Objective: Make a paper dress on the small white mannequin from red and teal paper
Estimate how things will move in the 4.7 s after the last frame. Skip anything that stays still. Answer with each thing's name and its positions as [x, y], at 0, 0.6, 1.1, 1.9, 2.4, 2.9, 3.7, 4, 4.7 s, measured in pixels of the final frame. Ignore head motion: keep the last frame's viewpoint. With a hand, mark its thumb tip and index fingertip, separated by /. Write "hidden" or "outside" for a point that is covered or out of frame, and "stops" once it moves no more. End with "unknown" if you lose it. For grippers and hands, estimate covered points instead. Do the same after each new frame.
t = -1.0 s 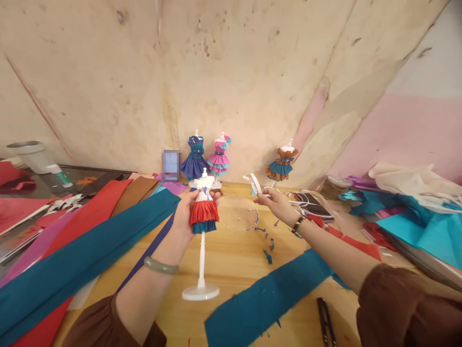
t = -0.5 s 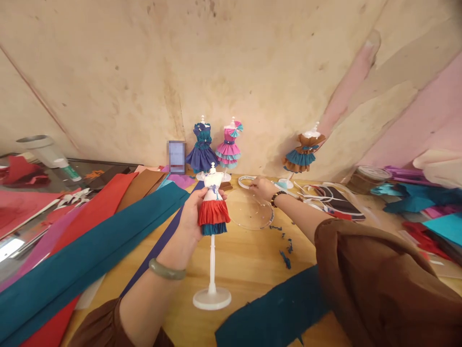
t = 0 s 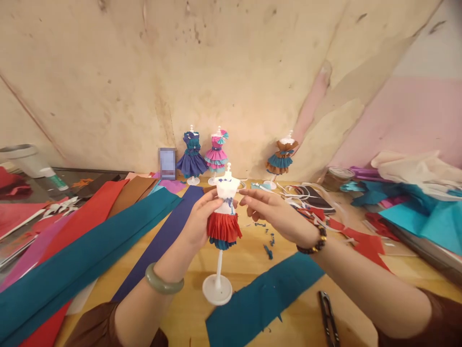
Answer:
small white mannequin with red and teal skirt: [224, 224] [243, 238] [240, 240] [230, 219] [223, 213] [222, 215] [228, 220] [225, 220] [223, 222]
teal paper strip: [269, 297] [269, 297] [269, 297] [281, 284] [291, 274] [300, 262] [274, 273] [280, 265] [292, 249]
left hand: [227, 200]/[230, 193] [244, 213]/[249, 202] [246, 216]/[251, 206] [230, 204]/[233, 188] [222, 199]/[224, 184] [221, 201]/[224, 185] [231, 209]/[230, 184] [225, 209]/[222, 176] [226, 213]/[215, 167]
right hand: [243, 197]/[237, 193] [266, 219]/[263, 209] [253, 223]/[255, 217] unknown

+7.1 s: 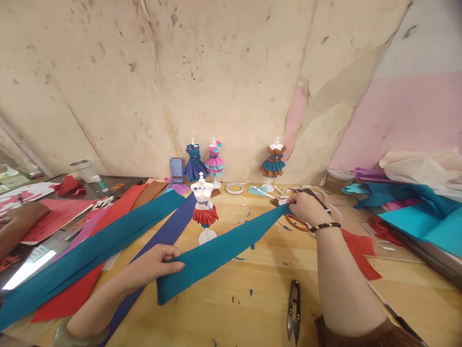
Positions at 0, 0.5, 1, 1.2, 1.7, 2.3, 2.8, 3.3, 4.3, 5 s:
teal paper strip: [225, 247] [214, 248] [200, 253] [199, 252] [200, 256] [213, 251] [263, 259] [261, 253] [253, 252] [259, 242]
left hand: [188, 265]/[175, 271] [171, 259]/[164, 269] [155, 257]/[154, 268] [154, 257]/[149, 270] [149, 261]/[148, 270] [179, 266]/[171, 275] [231, 258]/[223, 267] [217, 243]/[211, 249] [206, 214]/[210, 200] [208, 204]/[210, 197]
right hand: [294, 207]/[287, 209] [293, 216]/[284, 214] [279, 226]/[269, 216] [273, 229]/[267, 218] [261, 224]/[262, 222] [289, 209]/[285, 210] [228, 239]/[221, 228] [238, 246]/[240, 245] [218, 230]/[233, 241] [225, 217]/[231, 225]

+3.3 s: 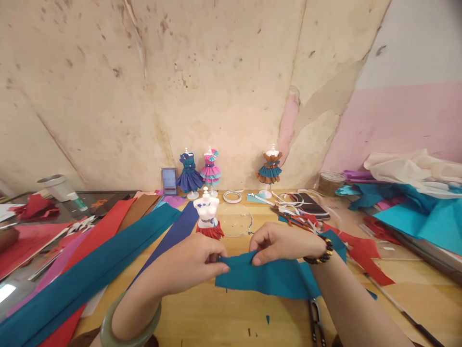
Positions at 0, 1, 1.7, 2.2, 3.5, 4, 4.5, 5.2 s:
small white mannequin with red and teal skirt: [209, 226] [212, 230] [212, 224] [212, 226] [209, 225] [213, 225] [223, 223] [226, 225]
teal paper strip: [282, 276] [274, 277] [277, 262] [278, 262] [276, 264] [274, 267] [267, 262] [270, 256]
left hand: [230, 269]/[223, 277] [212, 232]/[214, 215] [213, 221]/[214, 211] [214, 227]/[213, 207] [213, 220]/[213, 209] [216, 217]/[215, 201] [224, 217]/[218, 201] [229, 220]/[227, 209]
right hand: [253, 269]/[253, 266] [229, 252]/[247, 264] [234, 235]/[241, 242] [234, 241]/[237, 245] [234, 239]/[237, 244] [230, 236]/[229, 242] [231, 229]/[231, 233] [234, 223]/[238, 226]

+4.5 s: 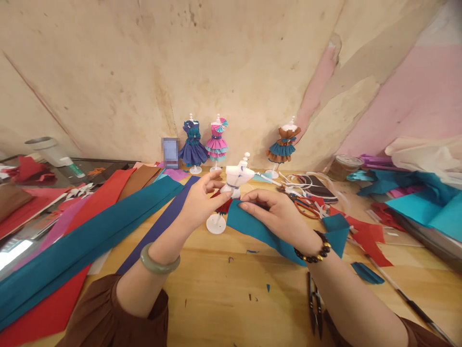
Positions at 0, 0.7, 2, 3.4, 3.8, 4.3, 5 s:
small white mannequin with red and teal skirt: [227, 199] [232, 201] stops
teal paper strip: [280, 240] [282, 234] [278, 230] [278, 230] [279, 231] [283, 227] [278, 230]
left hand: [232, 192]/[224, 174] [237, 195]/[235, 184] [239, 198]/[240, 188] [240, 197]/[239, 191] [240, 197]/[236, 194] [235, 195]/[235, 193] [237, 198]/[238, 187]
right hand: [241, 205]/[240, 208] [244, 198]/[247, 202] [245, 195]/[248, 200] [247, 193]/[250, 200] [247, 197]/[249, 202] [250, 199]/[249, 202] [246, 204]/[244, 201]

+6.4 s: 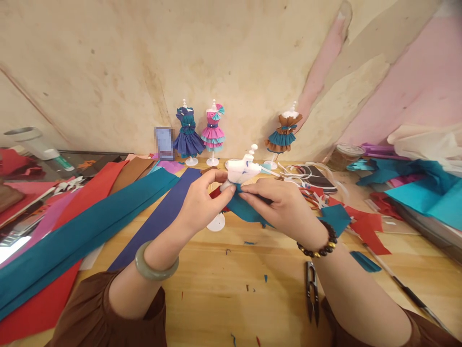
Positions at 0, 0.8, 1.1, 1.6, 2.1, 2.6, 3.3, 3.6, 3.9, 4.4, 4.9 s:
small white mannequin with red and teal skirt: [231, 194] [230, 194] [231, 194] [231, 194] [232, 194] [231, 195] [224, 202] [225, 205] [222, 204] [224, 205] [228, 206]
teal paper strip: [273, 220] [271, 221] [270, 222] [270, 223] [271, 223] [270, 223] [298, 224] [292, 225] [289, 226] [270, 218] [271, 220]
left hand: [233, 186]/[232, 183] [232, 186]/[236, 179] [233, 187]/[237, 180] [234, 186]/[237, 180] [234, 186]/[237, 183] [237, 187]/[235, 185] [229, 181]/[226, 189] [228, 181]/[224, 192] [225, 179]/[220, 192] [231, 184]/[226, 191] [236, 188]/[238, 187]
right hand: [244, 195]/[235, 194] [243, 193]/[237, 192] [243, 191]/[241, 192] [243, 187]/[243, 192] [244, 187]/[245, 192] [243, 190]/[242, 192] [235, 203]/[227, 203] [233, 209]/[226, 216] [230, 212]/[221, 219] [246, 185]/[243, 181] [239, 191]/[238, 191]

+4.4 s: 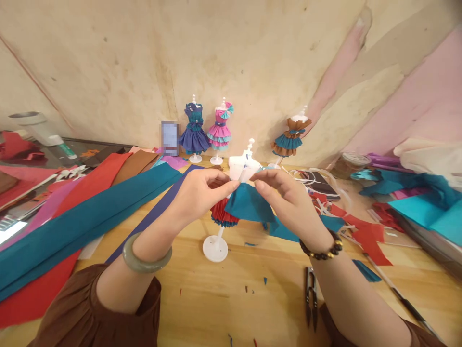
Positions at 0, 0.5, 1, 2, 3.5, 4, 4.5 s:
teal paper strip: [278, 220] [278, 222] [277, 222] [283, 225] [282, 229] stops
left hand: [239, 183]/[233, 190] [244, 187]/[246, 187] [241, 189]/[240, 197] [243, 193]/[247, 191] [241, 196]/[246, 190] [240, 196]/[245, 191] [242, 197]/[245, 195]
right hand: [255, 185]/[252, 181] [247, 191]/[245, 190] [247, 191]/[243, 186] [256, 194]/[253, 202] [252, 199]/[250, 206] [255, 192]/[252, 202] [252, 198]/[247, 200]

